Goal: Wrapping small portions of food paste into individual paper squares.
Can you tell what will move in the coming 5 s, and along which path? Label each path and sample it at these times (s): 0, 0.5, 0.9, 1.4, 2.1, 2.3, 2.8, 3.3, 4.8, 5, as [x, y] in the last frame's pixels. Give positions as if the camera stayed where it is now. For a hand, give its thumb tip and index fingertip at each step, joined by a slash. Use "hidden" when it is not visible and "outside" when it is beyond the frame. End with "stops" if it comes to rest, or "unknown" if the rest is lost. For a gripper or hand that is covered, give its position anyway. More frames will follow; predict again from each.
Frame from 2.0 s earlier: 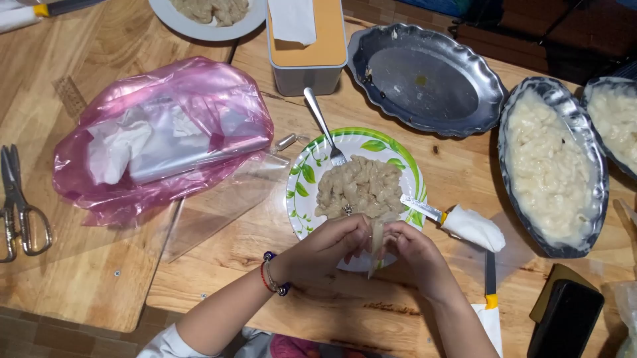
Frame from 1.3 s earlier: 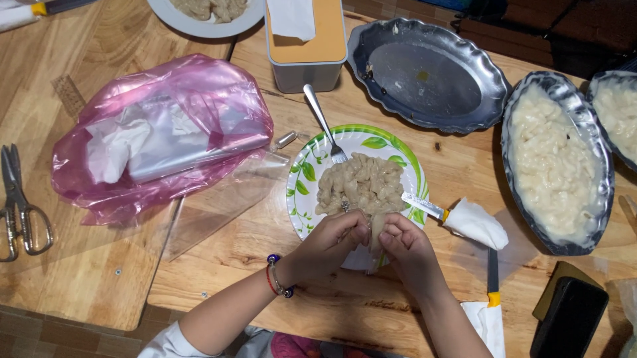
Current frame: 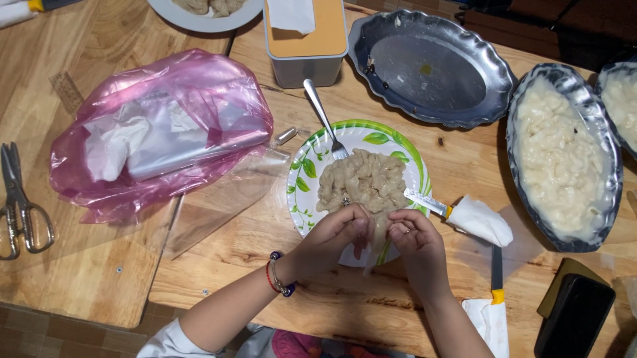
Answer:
clear wrapper square smeared with paste: [378, 237] [385, 229] [381, 229] [379, 227] [375, 214] [378, 220] [389, 244] [383, 241] [361, 207] [356, 198]
left hand: [364, 222]/[366, 238] [370, 227]/[371, 233] [369, 221]/[371, 221] [368, 219]/[373, 228] [356, 207]/[363, 213] [360, 214]/[366, 220] [372, 228]/[374, 235] [366, 225]/[367, 233] [334, 194]/[337, 202] [323, 181]/[324, 188]
right hand: [391, 228]/[391, 219] [389, 231]/[384, 226] [385, 236]/[388, 231] [383, 232]/[383, 228] [499, 223]/[499, 201] [414, 278]/[417, 247] [392, 249]/[393, 236] [415, 233]/[399, 226] [478, 237]/[494, 204] [452, 239]/[461, 230]

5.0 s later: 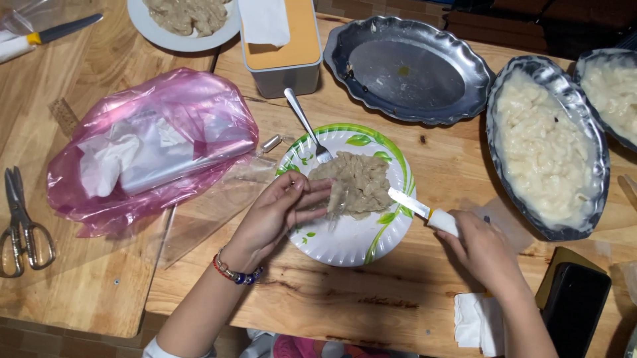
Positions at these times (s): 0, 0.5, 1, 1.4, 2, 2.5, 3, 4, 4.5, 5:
knife with tissue-wrapped yellow handle: [434, 217] [395, 255] [370, 245] [383, 236] [407, 239] [414, 221] [423, 222] stops
clear wrapper square smeared with paste: [335, 198] [349, 191] [331, 177] [335, 178] [308, 198] [320, 237] [403, 352] hidden hidden hidden
left hand: [303, 183]/[304, 191] [311, 189]/[310, 190] [317, 189]/[316, 194] [307, 181]/[308, 186] [264, 193]/[269, 194] [284, 225]/[289, 228] [388, 328]/[384, 332] [247, 301]/[256, 285] [183, 314]/[197, 292] [177, 284]/[186, 258]
right hand: [440, 234]/[449, 225] [402, 277]/[395, 259] [376, 265]/[367, 255] [391, 254]/[374, 259] [416, 257]/[406, 250] [416, 242]/[424, 220] [432, 345]/[417, 314] [476, 351]/[471, 349] [436, 336]/[441, 335] outside/[601, 350]

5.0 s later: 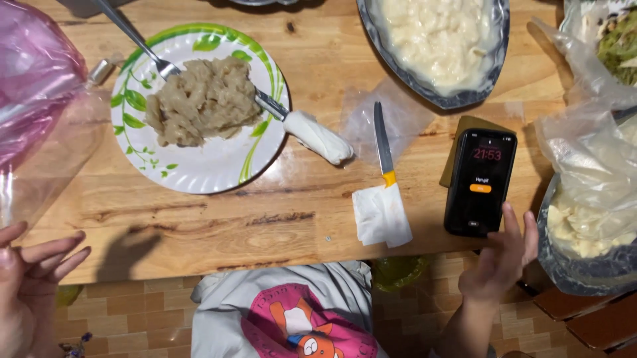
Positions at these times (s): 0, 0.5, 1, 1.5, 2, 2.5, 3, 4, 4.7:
knife with tissue-wrapped yellow handle: [297, 123] [297, 123] [297, 123] [297, 123] [297, 123] [297, 123] [297, 123] [297, 123] [348, 143]
clean clear wrapper square: hidden hidden hidden [371, 114] [392, 134] [339, 172] [304, 199] [212, 172] [74, 153]
left hand: [6, 254]/[23, 227] outside outside outside [136, 191]/[149, 180] [332, 182]/[321, 182] [281, 168]/[280, 173] [169, 151]/[212, 135] [42, 141]/[60, 109]
right hand: [497, 246]/[500, 217] [492, 220]/[484, 216] [423, 125]/[413, 121] [362, 139]/[364, 129] [426, 130]/[422, 116] [360, 185]/[360, 136] [326, 182]/[330, 139] [240, 166]/[242, 148] [369, 172]/[381, 161]

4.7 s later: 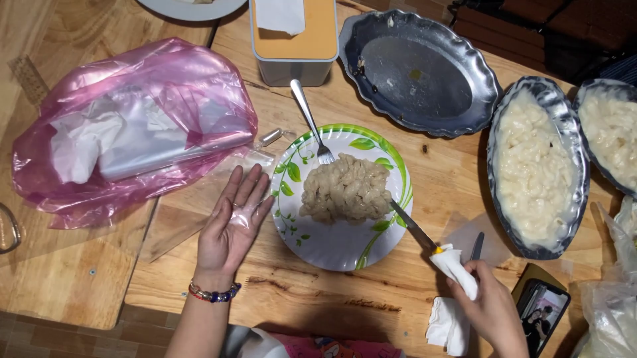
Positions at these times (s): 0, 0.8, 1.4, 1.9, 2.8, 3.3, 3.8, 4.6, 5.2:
knife with tissue-wrapped yellow handle: [436, 251] [391, 246] [394, 243] [394, 248] [394, 248] [394, 248] [396, 247] [399, 233] [410, 232]
black smartphone: [538, 317] [538, 317] [538, 317] [534, 323] [87, 157] outside stops
clean clear wrapper square: [243, 211] [243, 211] [248, 212] [244, 208] [260, 197] [245, 204] [262, 162] [260, 157] [264, 159]
left hand: [229, 198]/[242, 169] [228, 196]/[243, 167] [231, 201]/[245, 167] [227, 203]/[240, 172] [240, 190]/[257, 164] [226, 200]/[243, 170] [239, 157]/[258, 125] [248, 169]/[255, 133] [252, 174]/[259, 137]
right hand: [451, 284]/[461, 277] [414, 260]/[416, 248] [406, 259]/[414, 242] [499, 326]/[572, 343] [116, 204]/[103, 161] [410, 290]/[430, 251] [422, 265]/[426, 243] [426, 243]/[425, 231] [448, 237]/[437, 227]

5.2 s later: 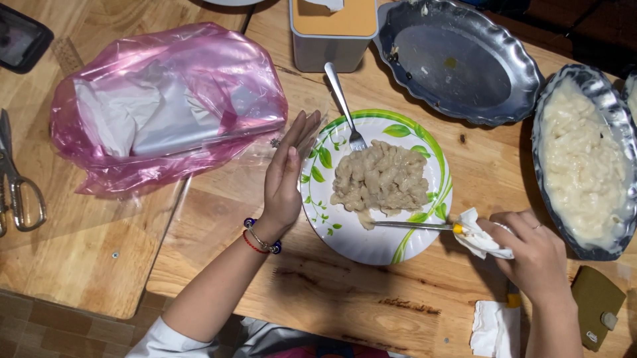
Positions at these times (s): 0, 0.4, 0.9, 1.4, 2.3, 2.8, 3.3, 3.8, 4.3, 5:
knife with tissue-wrapped yellow handle: [453, 229] [459, 233] [459, 226] [439, 220] [462, 240] [469, 237] [484, 239] [454, 242] [457, 251] [453, 248]
right hand: [495, 236]/[483, 225] [507, 245]/[489, 229] [501, 236]/[487, 222] [474, 228]/[469, 217] [501, 254]/[491, 240] [508, 253]/[494, 238] [522, 256]/[511, 241] [489, 256]/[487, 244] [502, 256]/[492, 259] [527, 265]/[487, 251]

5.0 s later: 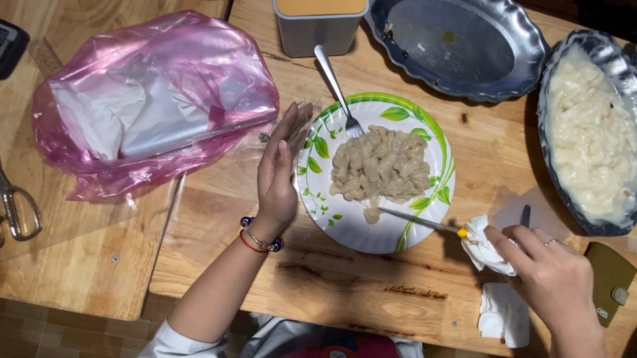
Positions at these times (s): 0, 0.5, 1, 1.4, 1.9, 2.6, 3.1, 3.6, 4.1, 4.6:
knife with tissue-wrapped yellow handle: [459, 232] [456, 236] [473, 228] [472, 225] [446, 219] [474, 232] [445, 236] [461, 232] [434, 254] [408, 254]
clean clear wrapper square: [302, 128] [302, 129] [302, 129] [302, 129] [302, 128] [304, 127] [305, 127] [305, 129] [304, 130] [284, 128]
left hand: [285, 143]/[294, 108] [285, 145]/[296, 109] [286, 145]/[297, 109] [286, 146]/[297, 110] [286, 145]/[297, 111] [288, 145]/[299, 111] [289, 146]/[301, 110] [289, 147]/[301, 111] [286, 148]/[297, 109] [267, 138]/[275, 96]
right hand: [536, 245]/[493, 233] [520, 240]/[490, 236] [514, 236]/[506, 228] [520, 240]/[506, 225] [490, 231]/[478, 217] [518, 252]/[503, 234] [480, 256]/[476, 243] [498, 256]/[483, 226] [462, 286]/[476, 302] [437, 267]/[442, 279]

